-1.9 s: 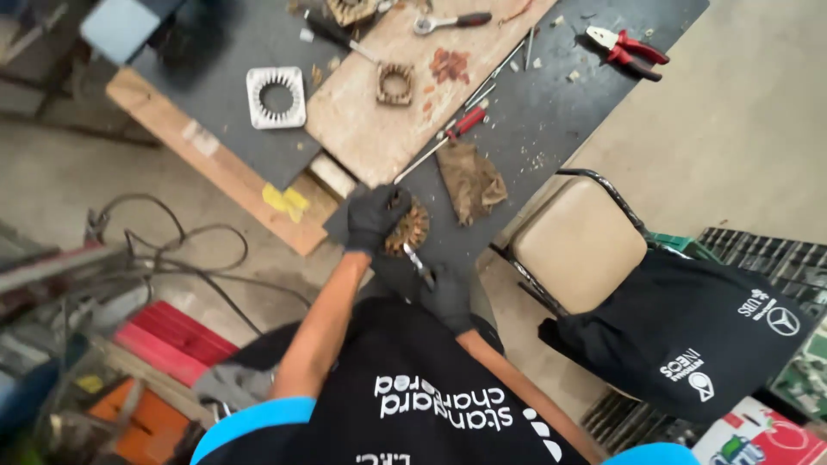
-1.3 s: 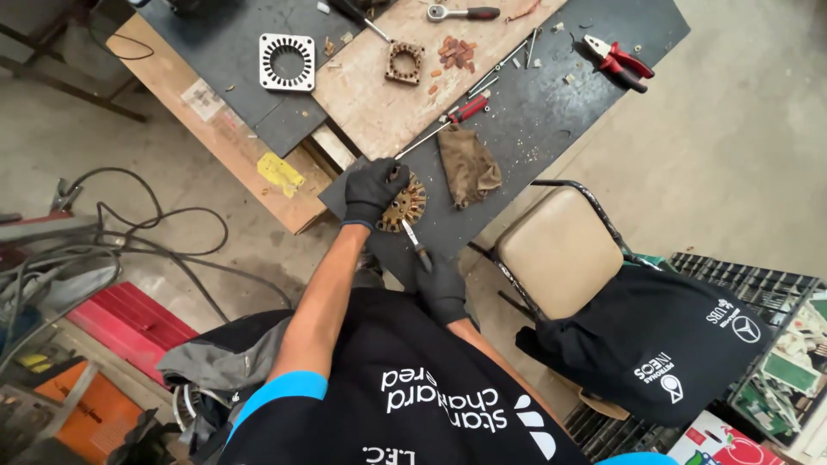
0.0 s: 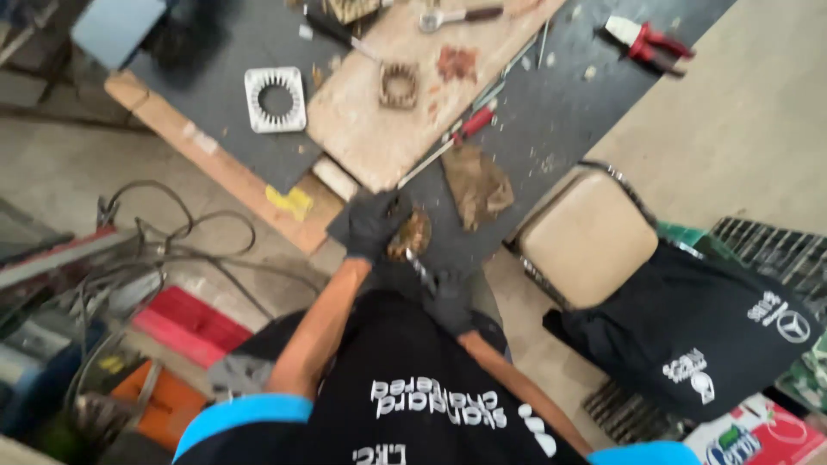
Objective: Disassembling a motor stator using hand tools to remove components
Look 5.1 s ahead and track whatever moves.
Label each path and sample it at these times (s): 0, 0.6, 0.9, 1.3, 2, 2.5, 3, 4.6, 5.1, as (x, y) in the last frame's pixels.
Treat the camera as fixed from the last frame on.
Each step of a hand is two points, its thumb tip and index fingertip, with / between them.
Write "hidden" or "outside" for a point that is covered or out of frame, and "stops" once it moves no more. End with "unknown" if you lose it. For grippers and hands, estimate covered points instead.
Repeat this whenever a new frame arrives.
dark-handled cutting pliers: (425, 276) (429, 271) (426, 272) (424, 268) (447, 284) (435, 277) (432, 276) hidden (413, 278)
left hand: (407, 205)/(400, 197) (411, 199)/(403, 200) (411, 197)/(403, 198) (410, 197)/(402, 200) (459, 272)/(446, 235) (459, 303)/(459, 287) (478, 307)/(466, 286) (600, 205)/(589, 203) (458, 303)/(453, 285)
right hand: (424, 291)/(434, 279) (433, 294)/(438, 273) (424, 286)/(438, 270) (425, 283)/(438, 259) (441, 283)/(455, 266) (439, 313)/(454, 282) (449, 317)/(462, 282) unknown

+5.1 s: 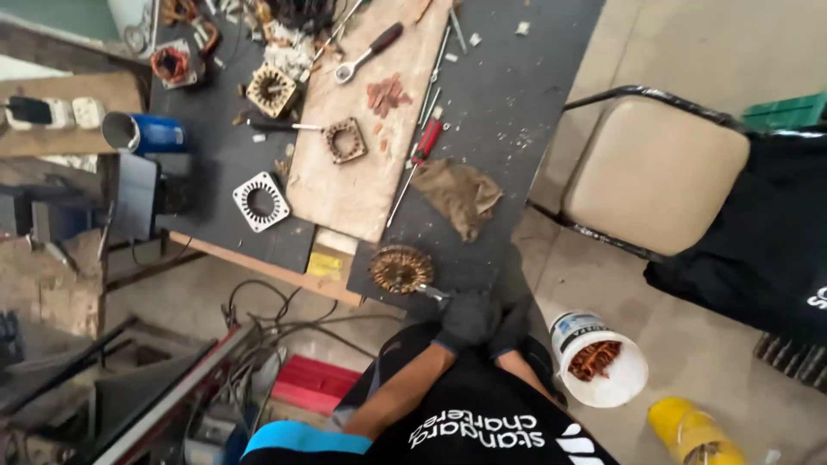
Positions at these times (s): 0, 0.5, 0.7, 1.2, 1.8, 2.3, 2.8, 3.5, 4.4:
round stator with copper windings: (401, 270) (401, 270) (401, 270) (401, 270) (410, 277) (420, 253) (415, 263) (402, 262) (385, 256)
dark-handled cutting pliers: (446, 298) (453, 294) (452, 295) (445, 310) (445, 314) (451, 296) (487, 304) (456, 305) (440, 297)
left hand: (499, 308)/(489, 291) (506, 300)/(491, 294) (505, 298)/(491, 295) (496, 288)/(490, 285) (414, 271)/(405, 254) (418, 238)/(414, 238) (415, 249)/(416, 244) (378, 263)/(387, 231) (358, 268)/(364, 242)

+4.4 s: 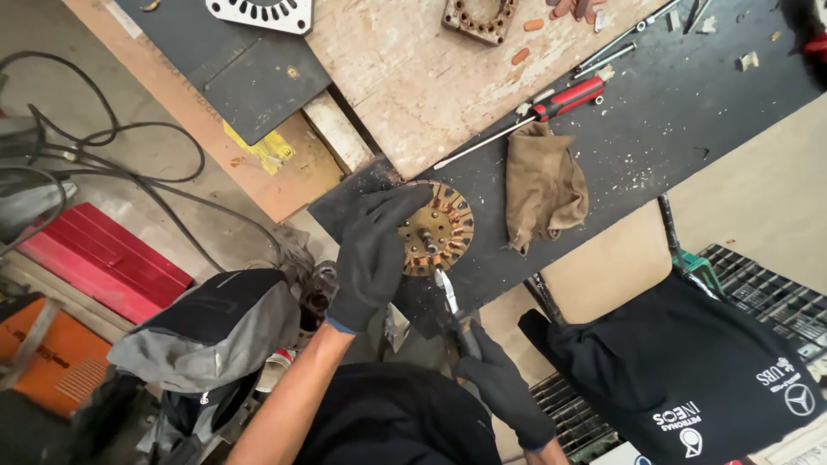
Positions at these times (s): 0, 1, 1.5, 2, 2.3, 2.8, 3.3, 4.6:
dark-handled cutting pliers: (456, 318) (501, 238) (495, 234) stops
left hand: (401, 232)/(422, 192) (358, 227)/(360, 202) (377, 228)/(378, 213) (346, 268)/(352, 264) (366, 223)/(371, 197) (422, 327)/(423, 313) (363, 206)/(363, 193) (414, 347)/(410, 338)
right hand: (459, 364)/(449, 331) (480, 262)/(540, 231) (465, 280)/(453, 258) (499, 248)/(490, 226) (472, 269)/(467, 255) (492, 229)/(499, 195) (442, 240)/(452, 210) (413, 246)/(413, 229)

